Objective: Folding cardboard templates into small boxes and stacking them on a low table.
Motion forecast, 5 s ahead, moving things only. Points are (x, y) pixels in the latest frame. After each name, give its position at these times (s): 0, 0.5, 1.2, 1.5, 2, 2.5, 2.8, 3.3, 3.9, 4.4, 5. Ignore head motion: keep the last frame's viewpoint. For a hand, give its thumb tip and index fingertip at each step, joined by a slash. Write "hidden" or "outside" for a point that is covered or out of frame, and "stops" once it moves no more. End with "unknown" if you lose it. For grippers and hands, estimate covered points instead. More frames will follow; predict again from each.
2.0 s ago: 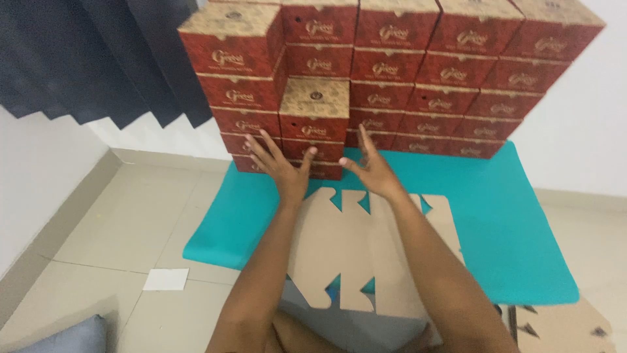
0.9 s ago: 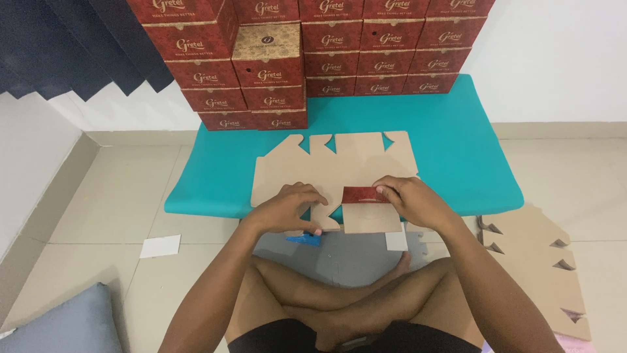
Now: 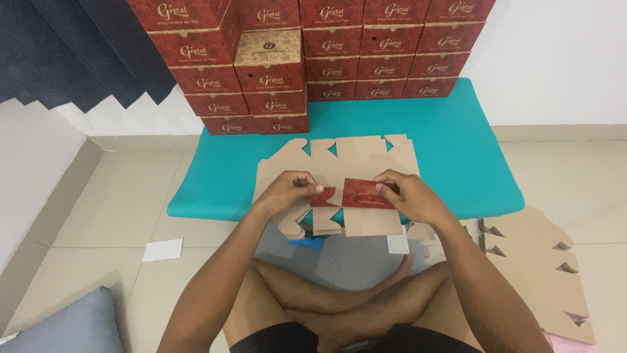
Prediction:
red and tan cardboard box folded from a template: (341, 175) (344, 173) (338, 168) (338, 167) (342, 164) (348, 163) (348, 163) (346, 161) (372, 158) (371, 160) (363, 166)
left hand: (322, 190)/(318, 193) (311, 211)/(317, 201) (330, 187)/(329, 181) (334, 183)/(332, 178) (344, 189)/(346, 187) (334, 182)/(337, 179) (335, 184)/(338, 183) (339, 186)/(341, 186) (331, 165)/(331, 151) (349, 203)/(362, 178) (321, 199)/(326, 197)
right hand: (385, 191)/(377, 186) (383, 187)/(375, 185) (361, 183)/(354, 177) (363, 182)/(354, 182) (375, 184)/(365, 167) (401, 188)/(399, 183) (377, 182)/(374, 179) (367, 183)/(362, 181) (341, 178)/(341, 174) (344, 141)/(343, 122) (375, 201)/(369, 199)

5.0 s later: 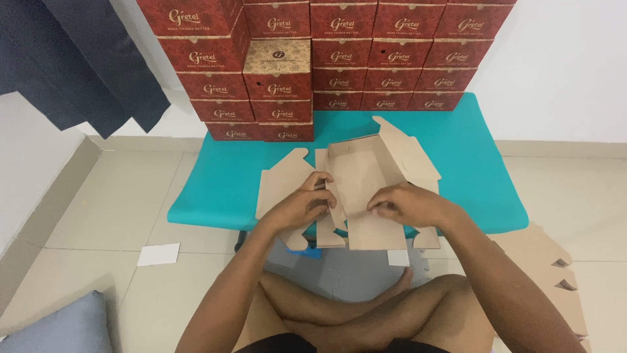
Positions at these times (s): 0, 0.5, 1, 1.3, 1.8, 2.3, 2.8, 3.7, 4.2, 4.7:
red and tan cardboard box folded from a template: (367, 176) (365, 173) (366, 173) (366, 175) (370, 173) (367, 173) (366, 174) (353, 172) (366, 170) (367, 176)
left hand: (325, 208)/(330, 207) (336, 185)/(334, 184) (340, 194)/(345, 185) (336, 194)/(343, 194) (341, 193)/(344, 192) (346, 193)/(353, 194) (346, 196)/(350, 197) (310, 125)/(301, 131) (324, 153)/(325, 152) (336, 176)/(331, 164)
right hand: (379, 212)/(373, 210) (370, 187)/(361, 185) (370, 187)/(357, 180) (405, 221)/(378, 211) (384, 188)/(378, 183) (377, 196)/(370, 191) (383, 192)/(375, 194) (404, 148)/(418, 137) (413, 152)/(410, 148) (399, 170)/(401, 148)

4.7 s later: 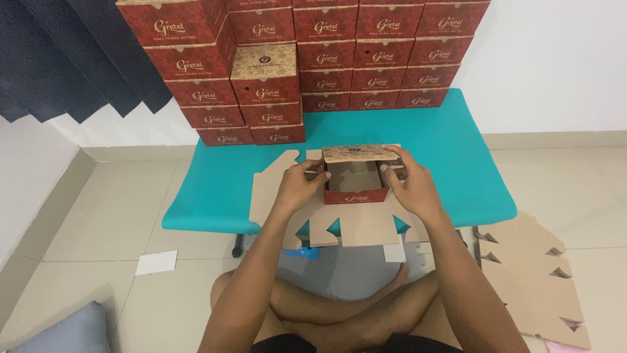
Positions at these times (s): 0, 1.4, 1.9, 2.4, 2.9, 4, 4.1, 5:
red and tan cardboard box folded from a template: (356, 176) (339, 169) (338, 169) (344, 167) (345, 170) (347, 174) (346, 174) (263, 56)
left hand: (326, 177)/(321, 166) (319, 191)/(322, 180) (317, 161)/(305, 148) (324, 168)/(311, 141) (318, 164)/(312, 145) (317, 163)/(313, 148) (317, 163)/(313, 149) (240, 36)/(206, 39)
right hand: (387, 168)/(387, 146) (362, 194)/(362, 178) (357, 166)/(367, 145) (368, 158)/(372, 139) (371, 160)/(376, 142) (380, 156)/(379, 144) (377, 159)/(378, 145) (289, 40)/(308, 37)

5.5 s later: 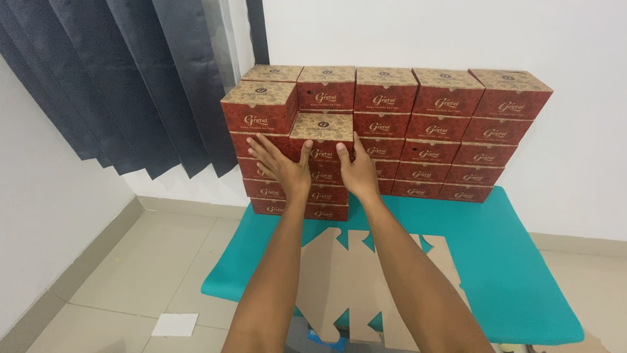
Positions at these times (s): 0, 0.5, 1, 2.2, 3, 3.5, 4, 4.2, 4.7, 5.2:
red and tan cardboard box folded from a template: (366, 284) (366, 284) (379, 286) (379, 281) (384, 273) (391, 273) (398, 270) (397, 271) (400, 273) (405, 272)
left hand: (310, 138)/(259, 134) (305, 142)/(264, 134) outside/(370, 292) (354, 310)/(353, 307) (368, 280)/(370, 273) (380, 289)/(385, 284) (381, 288)/(384, 283) (383, 290)/(386, 289) stops
right hand: (342, 144)/(355, 136) (348, 152)/(364, 140) outside/(389, 298) (422, 325)/(411, 316) (404, 280)/(393, 289) (409, 279)/(394, 271) (428, 301)/(425, 301) (420, 299)/(413, 292) (407, 302)/(397, 277) (413, 303)/(401, 287)

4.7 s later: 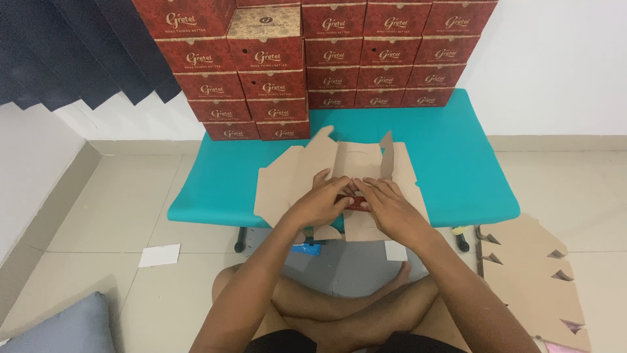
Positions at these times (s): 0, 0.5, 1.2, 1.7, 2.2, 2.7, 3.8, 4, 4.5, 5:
red and tan cardboard box folded from a template: (358, 175) (362, 172) (364, 173) (360, 165) (354, 162) (355, 160) (356, 162) (354, 161) (353, 162) (354, 167)
left hand: (347, 200)/(353, 193) (343, 198)/(348, 190) (336, 208)/(349, 202) (322, 197)/(326, 198) (330, 184)/(335, 182) (343, 181)/(347, 180) (339, 183)/(349, 177) (340, 184)/(350, 177) (341, 187)/(347, 185) (317, 151)/(314, 149)
right hand: (367, 202)/(357, 182) (372, 203)/(361, 191) (355, 167)/(351, 135) (375, 191)/(365, 190) (366, 183)/(357, 179) (363, 181)/(355, 179) (372, 174)/(368, 173) (364, 182)/(362, 176) (369, 180)/(364, 180) (415, 154)/(426, 143)

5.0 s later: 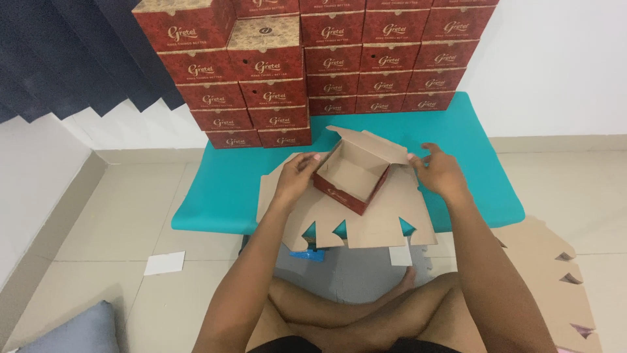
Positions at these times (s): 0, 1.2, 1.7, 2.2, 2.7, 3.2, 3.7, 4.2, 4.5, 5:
red and tan cardboard box folded from a template: (355, 173) (361, 185) (360, 190) (360, 193) (360, 197) (359, 193) (282, 27) (256, 11) stops
left hand: (317, 158)/(315, 156) (321, 178)/(319, 165) (326, 193)/(324, 177) (331, 194)/(334, 178) (335, 216)/(336, 207) (333, 208)/(324, 185) (273, 60)/(230, 21) (241, 21)/outside (239, 28)/(192, 0) (325, 247)/(334, 211)
right hand: (415, 158)/(426, 148) (409, 173)/(405, 156) (398, 196)/(393, 164) (392, 194)/(385, 176) (397, 213)/(384, 202) (389, 202)/(390, 179) (312, 36)/(333, 13) (289, 24)/(301, 0) (291, 25)/(299, 9) (365, 215)/(347, 184)

